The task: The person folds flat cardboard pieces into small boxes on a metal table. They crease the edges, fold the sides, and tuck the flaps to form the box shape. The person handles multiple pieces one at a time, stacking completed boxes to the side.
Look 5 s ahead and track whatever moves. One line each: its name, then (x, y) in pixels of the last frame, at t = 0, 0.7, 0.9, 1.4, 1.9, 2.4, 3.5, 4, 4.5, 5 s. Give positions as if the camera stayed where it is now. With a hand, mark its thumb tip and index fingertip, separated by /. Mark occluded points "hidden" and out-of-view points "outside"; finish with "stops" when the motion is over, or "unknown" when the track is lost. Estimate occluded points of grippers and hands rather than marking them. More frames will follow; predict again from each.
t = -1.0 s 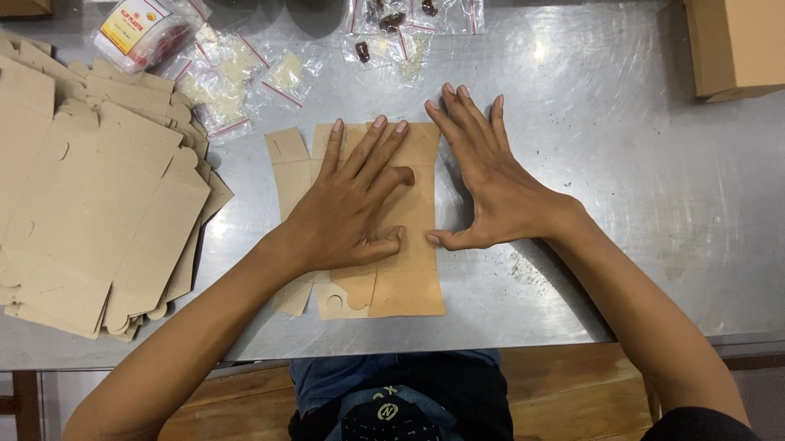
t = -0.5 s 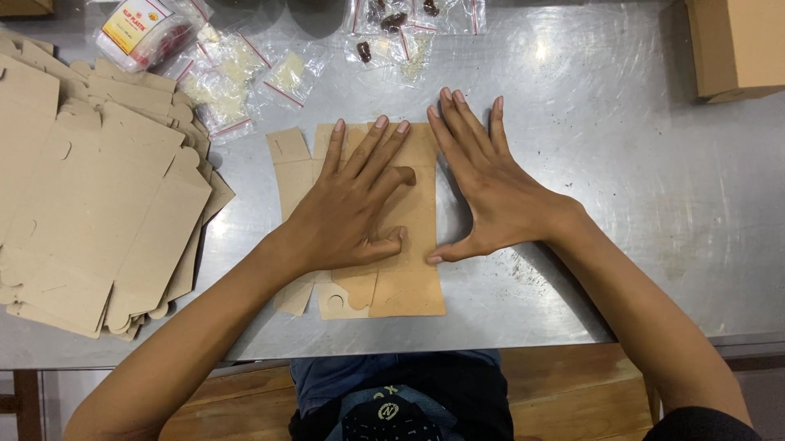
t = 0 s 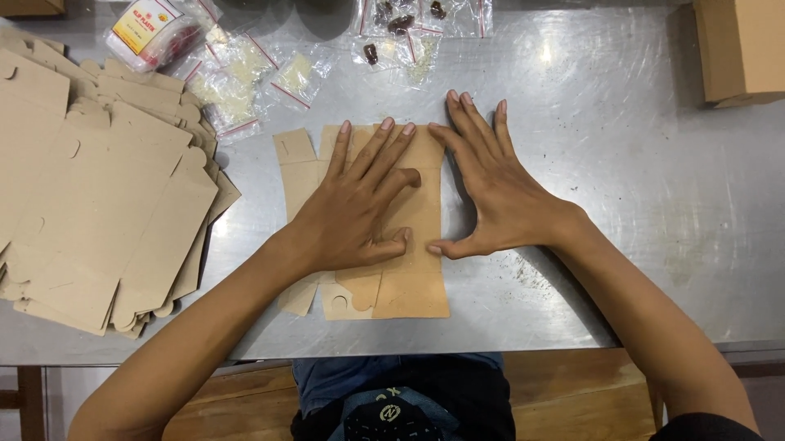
left hand: (415, 234)/(413, 185) (415, 232)/(414, 185) (412, 231)/(414, 184) (414, 230)/(413, 187) (415, 233)/(414, 186) (415, 232)/(414, 185) (406, 233)/(417, 181) (408, 232)/(418, 181) (410, 230)/(418, 179) (404, 228)/(417, 167)
right hand: (426, 254)/(427, 123) (435, 177)/(446, 111) (439, 169)/(446, 110) (431, 212)/(441, 109) (428, 257)/(441, 112) (426, 273)/(439, 121) (431, 162)/(458, 76) (429, 202)/(446, 103) (430, 247)/(441, 117) (426, 279)/(427, 137)

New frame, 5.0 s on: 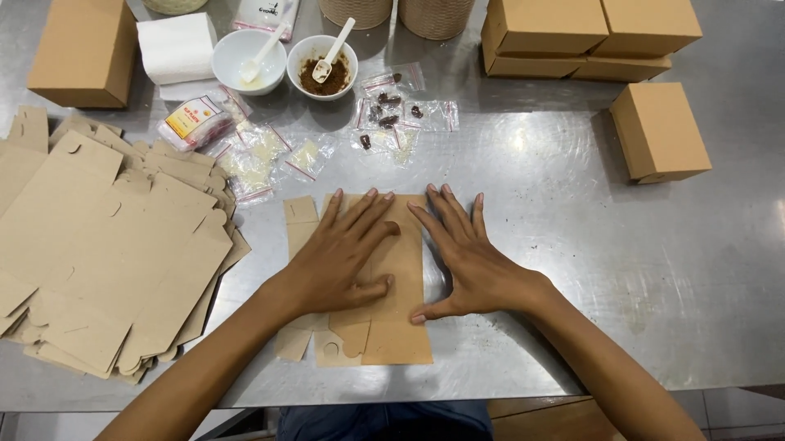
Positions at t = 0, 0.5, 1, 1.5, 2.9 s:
left hand: (391, 283)/(402, 231) (359, 273)/(360, 211) (339, 266)/(314, 228) (341, 263)/(325, 209) (371, 259)/(362, 193)
right hand: (410, 329)/(409, 207) (411, 271)/(418, 189) (413, 232)/(423, 183) (411, 233)/(405, 203) (397, 235)/(388, 191)

